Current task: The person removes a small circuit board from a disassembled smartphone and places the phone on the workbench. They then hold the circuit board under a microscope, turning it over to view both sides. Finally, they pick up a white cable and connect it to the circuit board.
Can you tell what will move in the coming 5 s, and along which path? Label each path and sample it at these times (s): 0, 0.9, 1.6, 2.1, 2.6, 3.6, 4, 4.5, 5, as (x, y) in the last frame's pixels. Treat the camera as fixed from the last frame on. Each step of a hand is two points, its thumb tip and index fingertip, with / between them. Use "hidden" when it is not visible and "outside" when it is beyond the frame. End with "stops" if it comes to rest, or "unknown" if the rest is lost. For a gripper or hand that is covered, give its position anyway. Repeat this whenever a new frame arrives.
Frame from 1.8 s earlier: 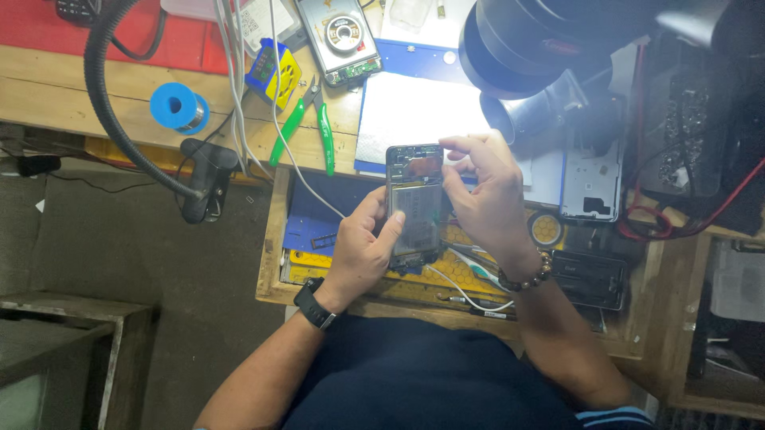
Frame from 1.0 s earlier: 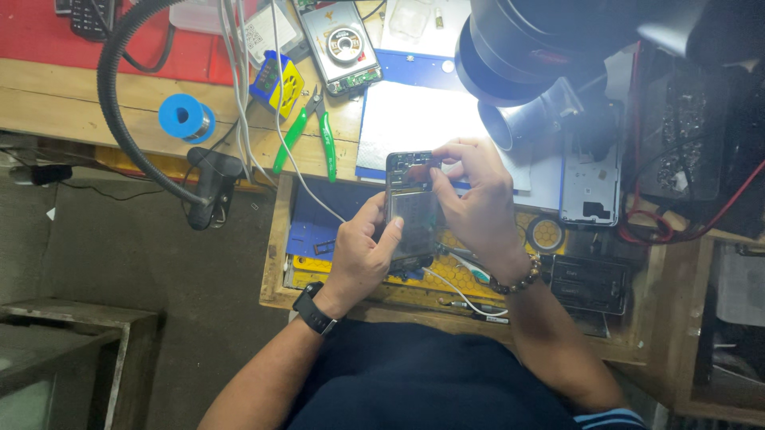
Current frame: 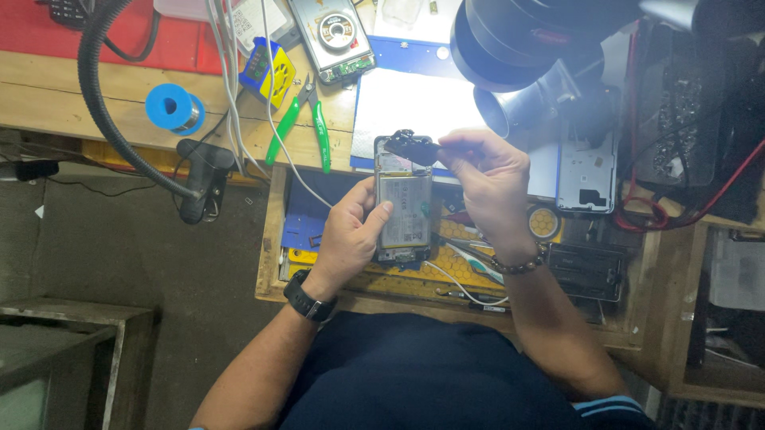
small circuit board: (411, 148) (403, 165) (388, 189) stops
right hand: (440, 153)/(440, 140) (436, 160)/(432, 153) (421, 191)/(418, 172) (417, 185)/(420, 180) stops

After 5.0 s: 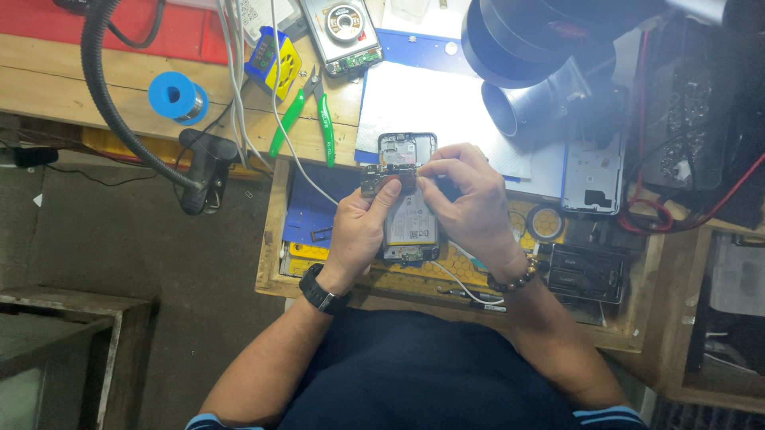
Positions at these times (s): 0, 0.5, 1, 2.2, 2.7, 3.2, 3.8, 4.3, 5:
small circuit board: (388, 180) (390, 180) (391, 181) (390, 183) (389, 184) (389, 183) (402, 178) (409, 186) (465, 219)
disassembled smartphone with exposed battery: (409, 198) (410, 197) (410, 197) (408, 197) (407, 197) (410, 196) (424, 191) (440, 189) (602, 218)
left hand: (394, 185)/(410, 182) (397, 185)/(411, 180) (396, 185)/(412, 180) (398, 189)/(412, 181) (398, 188)/(410, 179) (395, 187)/(411, 181) (406, 189)/(418, 179) (414, 193)/(430, 185) (470, 226)/(488, 215)
right hand: (420, 182)/(422, 175) (420, 178)/(426, 176) (420, 178)/(425, 173) (416, 177)/(423, 173) (417, 176)/(425, 173) (435, 161)/(427, 150) (427, 180)/(426, 153) (461, 223)/(465, 202) (609, 257)/(608, 234)

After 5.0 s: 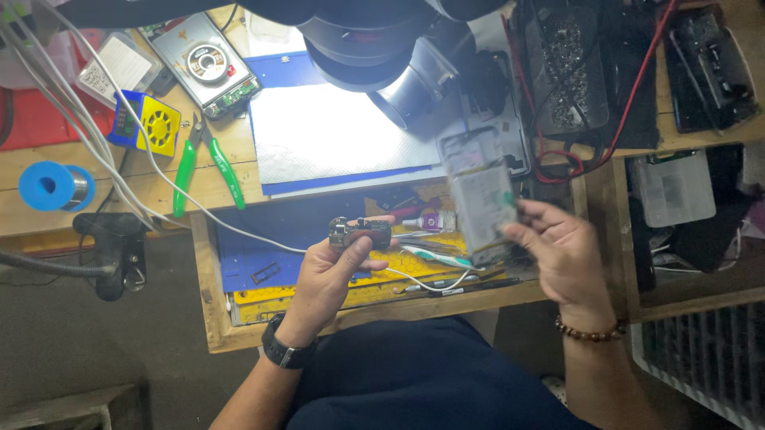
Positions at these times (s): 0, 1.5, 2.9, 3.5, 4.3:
small circuit board: (360, 234) (361, 233) (305, 209) (288, 174) (283, 142)
disassembled smartphone with exposed battery: (482, 197) (490, 120) (469, 117) stops
left hand: (366, 240)/(383, 223) (367, 243)/(380, 235) (322, 239)/(325, 216) (286, 213)/(244, 160) (293, 163)/(260, 121)
right hand: (512, 226)/(507, 203) (494, 152)/(523, 120) (322, 225)/(313, 187) (308, 192)/(303, 158) (304, 166)/(304, 135)

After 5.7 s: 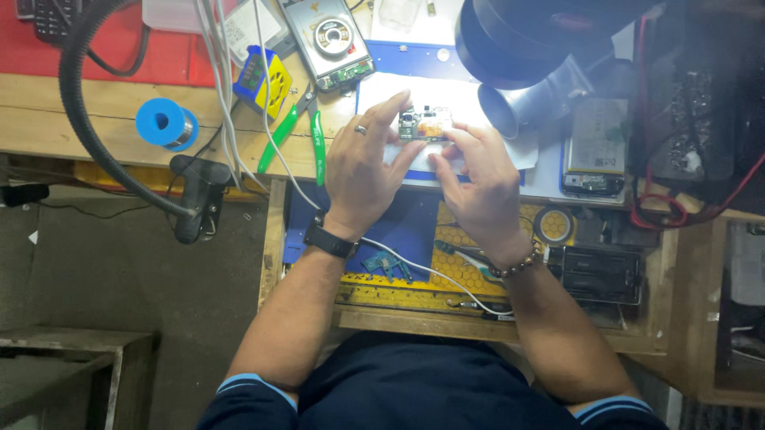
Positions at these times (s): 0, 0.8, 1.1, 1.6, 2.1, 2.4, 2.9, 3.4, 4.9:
small circuit board: (424, 124) (434, 126) (434, 128) (438, 137) (445, 136) (451, 135) (450, 130) (442, 127) (439, 129)
left hand: (421, 148)/(407, 91) (431, 149)/(416, 96) (433, 150)/(416, 97) (440, 160)/(413, 98) (453, 156)/(425, 86) (456, 161)/(430, 87) (439, 160)/(421, 91) (429, 158)/(407, 96) (425, 156)/(416, 93)
right hand: (432, 156)/(445, 127) (441, 158)/(456, 130) (444, 155)/(460, 125) (445, 156)/(457, 126) (448, 161)/(474, 114) (447, 159)/(466, 118) (449, 155)/(475, 111) (450, 150)/(471, 112) (450, 147)/(469, 120)

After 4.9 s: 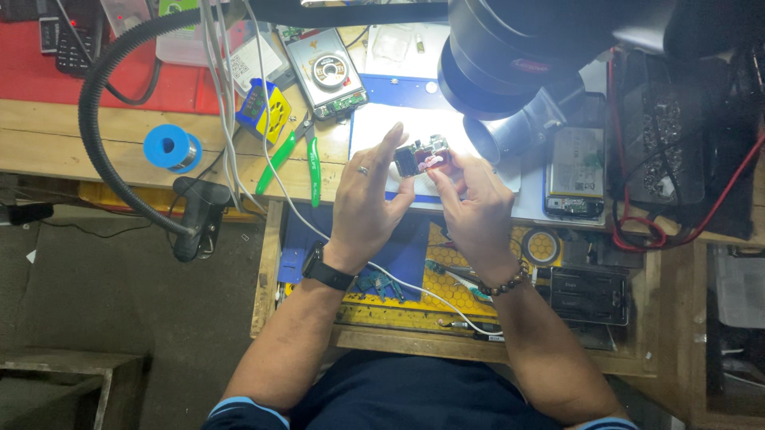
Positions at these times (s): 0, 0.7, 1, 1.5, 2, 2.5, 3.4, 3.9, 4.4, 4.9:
left hand: (409, 180)/(398, 124) (411, 183)/(400, 124) (411, 184)/(398, 125) (412, 184)/(401, 125) (408, 178)/(386, 121) stops

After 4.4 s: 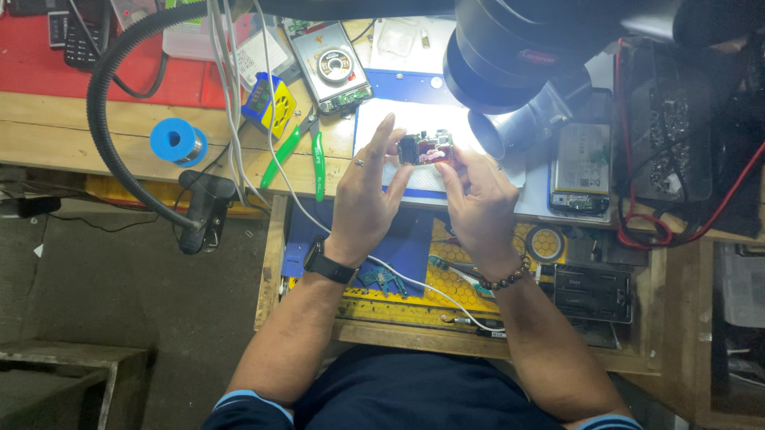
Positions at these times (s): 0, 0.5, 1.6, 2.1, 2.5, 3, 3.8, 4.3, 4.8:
small circuit board: (426, 148) (425, 147) (429, 149) (422, 155) (415, 157) (411, 157) (414, 156) (416, 155) (420, 156)
left hand: (412, 170)/(387, 114) (412, 169)/(385, 115) (416, 169)/(403, 149) (406, 179)/(401, 156) (393, 180)/(395, 158) (391, 181)/(391, 158) (395, 182)/(395, 162) (398, 180)/(398, 161) (401, 177)/(401, 162)

